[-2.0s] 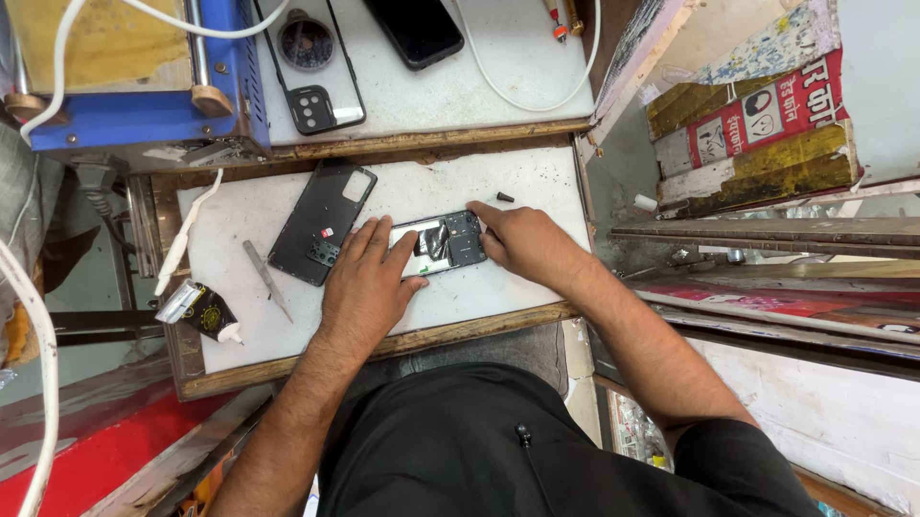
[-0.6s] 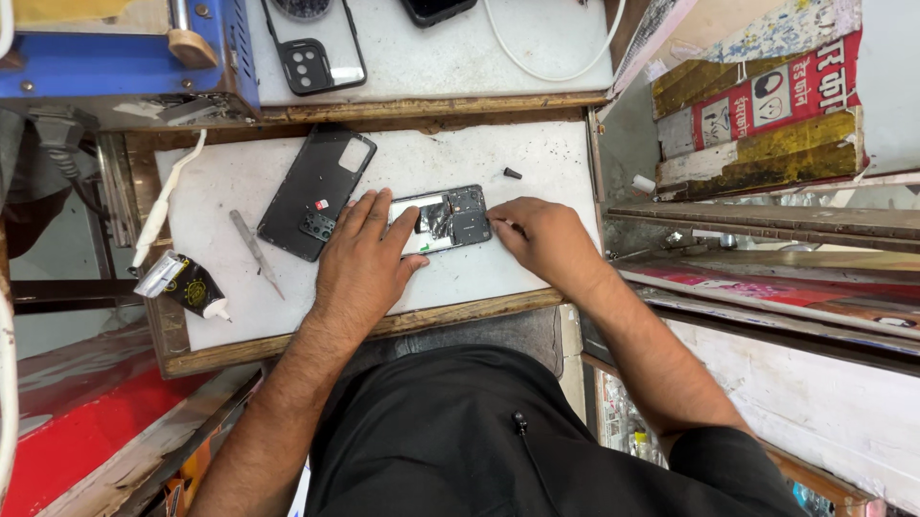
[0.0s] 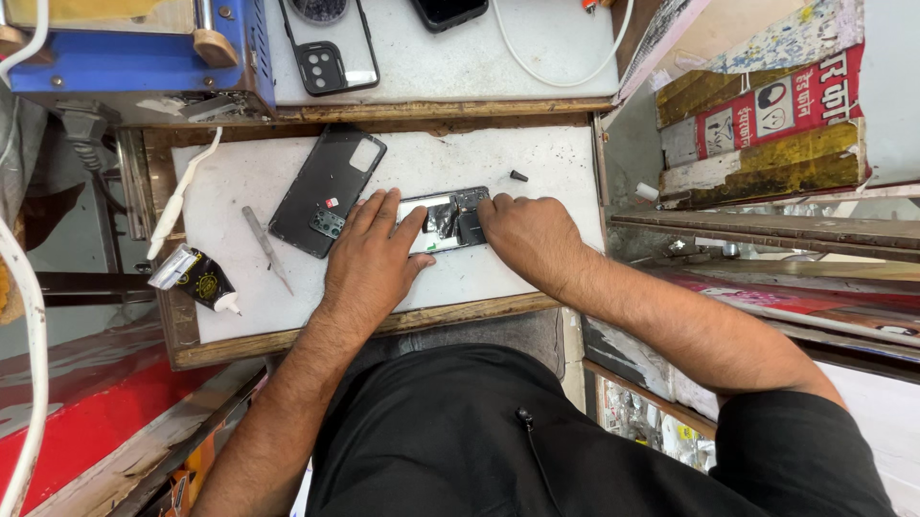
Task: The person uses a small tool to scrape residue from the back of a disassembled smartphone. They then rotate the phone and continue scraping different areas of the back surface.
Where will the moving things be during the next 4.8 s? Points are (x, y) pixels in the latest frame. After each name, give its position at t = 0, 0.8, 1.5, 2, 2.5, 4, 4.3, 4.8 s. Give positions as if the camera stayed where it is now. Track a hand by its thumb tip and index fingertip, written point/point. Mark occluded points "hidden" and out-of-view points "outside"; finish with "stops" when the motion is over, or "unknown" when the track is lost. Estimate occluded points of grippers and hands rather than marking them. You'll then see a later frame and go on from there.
right hand: (502, 226)/(504, 217) (505, 243)/(504, 235) (490, 224)/(492, 216) (495, 236)/(494, 216) (538, 224)/(539, 216) (497, 233)/(501, 214) (509, 217)/(515, 210) (493, 222)/(500, 218)

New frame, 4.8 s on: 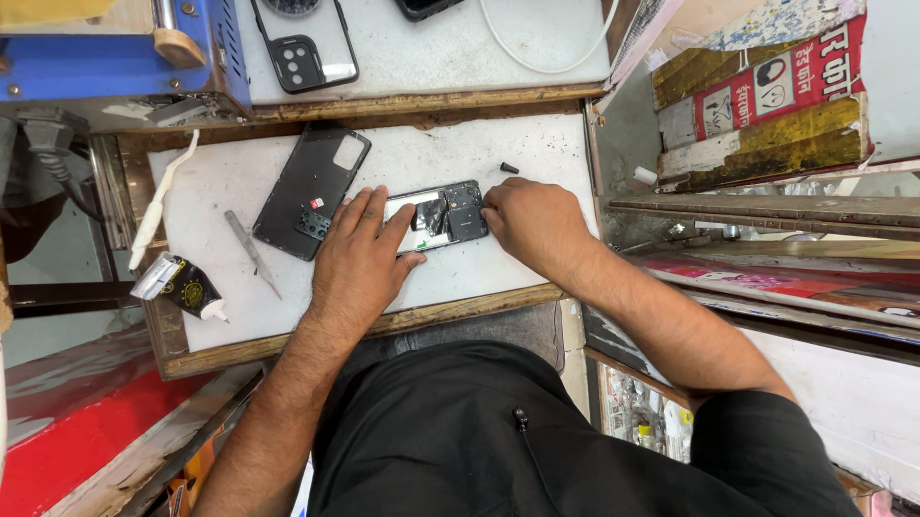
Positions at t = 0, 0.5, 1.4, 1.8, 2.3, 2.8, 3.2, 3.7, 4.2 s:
right hand: (487, 214)/(494, 210) (490, 203)/(478, 163) (487, 212)/(467, 175) stops

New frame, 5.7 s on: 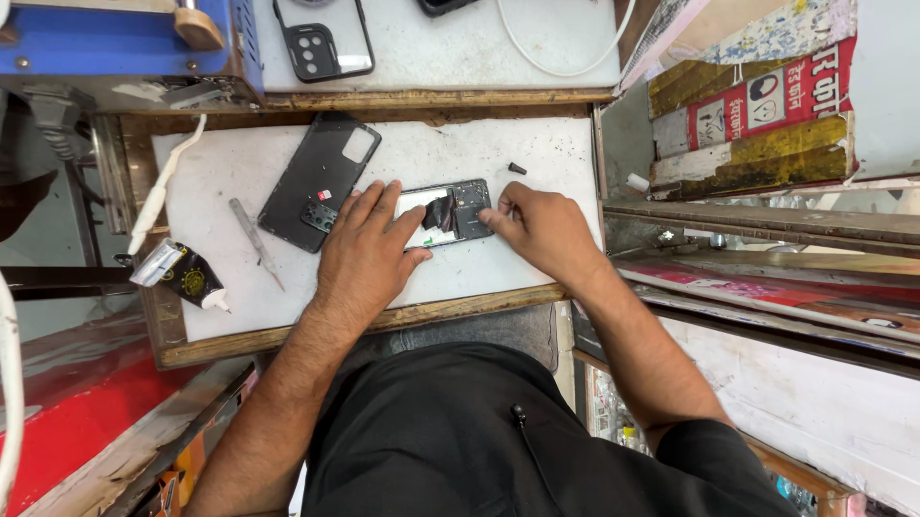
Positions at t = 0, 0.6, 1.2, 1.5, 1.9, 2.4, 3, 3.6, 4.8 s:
right hand: (489, 219)/(510, 218) (517, 222)/(517, 226) (489, 197)/(480, 171) (482, 197)/(474, 177) (484, 200)/(473, 178) (484, 191)/(470, 173) (481, 188)/(469, 169) (483, 186)/(469, 170) (487, 199)/(476, 171)

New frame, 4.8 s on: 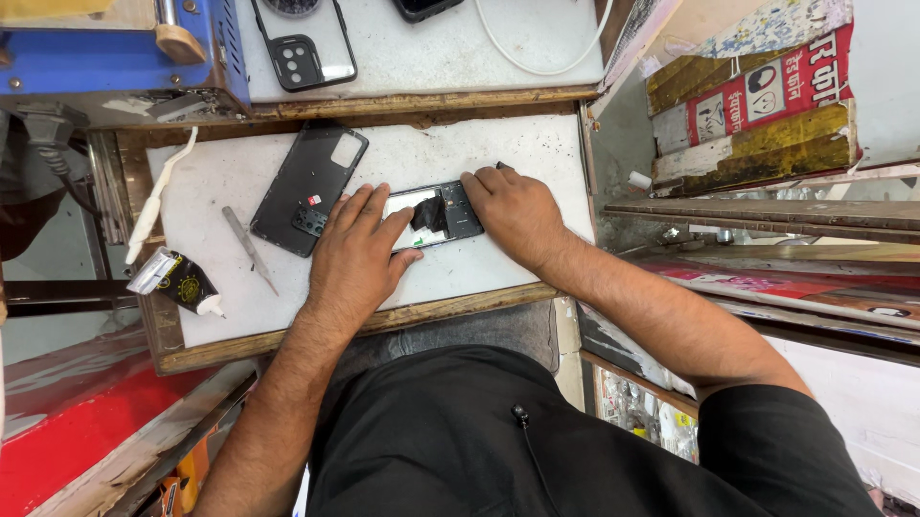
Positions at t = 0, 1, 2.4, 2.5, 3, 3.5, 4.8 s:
right hand: (483, 201)/(470, 174) (477, 197)/(468, 172) (483, 197)/(482, 185) (481, 202)/(484, 185) (484, 196)/(493, 185) (495, 186)/(502, 178) (480, 194)/(480, 179)

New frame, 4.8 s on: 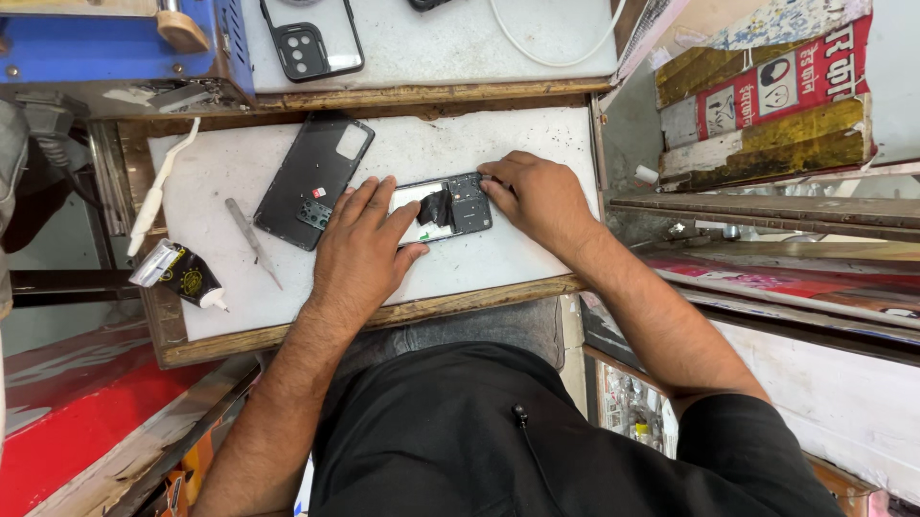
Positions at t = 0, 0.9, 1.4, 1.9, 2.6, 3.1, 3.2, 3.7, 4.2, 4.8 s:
right hand: (486, 188)/(486, 173) (483, 180)/(484, 174) (482, 175)/(484, 173) (491, 181)/(488, 174) (482, 177)/(489, 170) (484, 176)/(489, 172) (482, 174)/(489, 171) (483, 185)/(485, 164) (512, 176)/(519, 172) (490, 180)/(476, 167)

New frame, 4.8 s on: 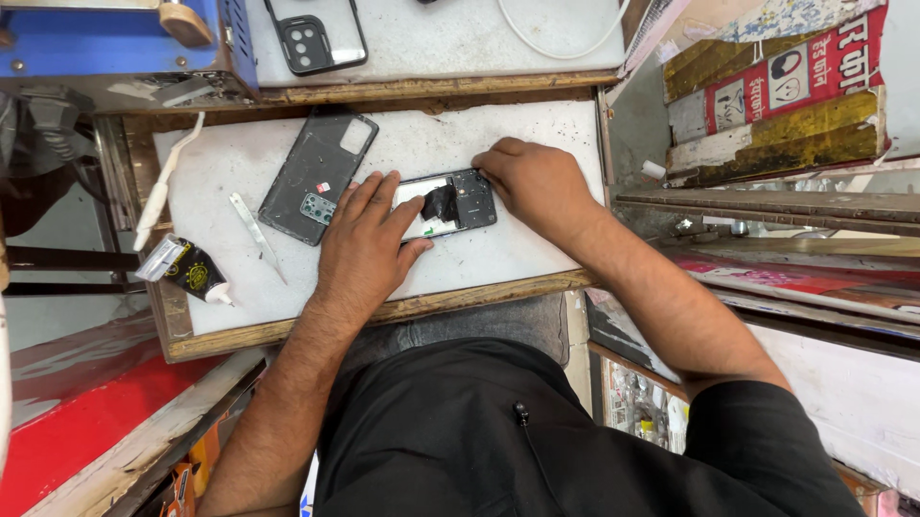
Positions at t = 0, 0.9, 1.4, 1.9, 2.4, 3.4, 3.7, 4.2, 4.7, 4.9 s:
right hand: (495, 175)/(481, 162) (495, 169)/(480, 162) (492, 166)/(479, 160) (496, 162)/(478, 161) (486, 162)/(472, 156) (495, 167)/(489, 164) (495, 168)/(491, 160) (485, 170)/(484, 159) (492, 178)/(501, 162) (533, 156)/(531, 145)

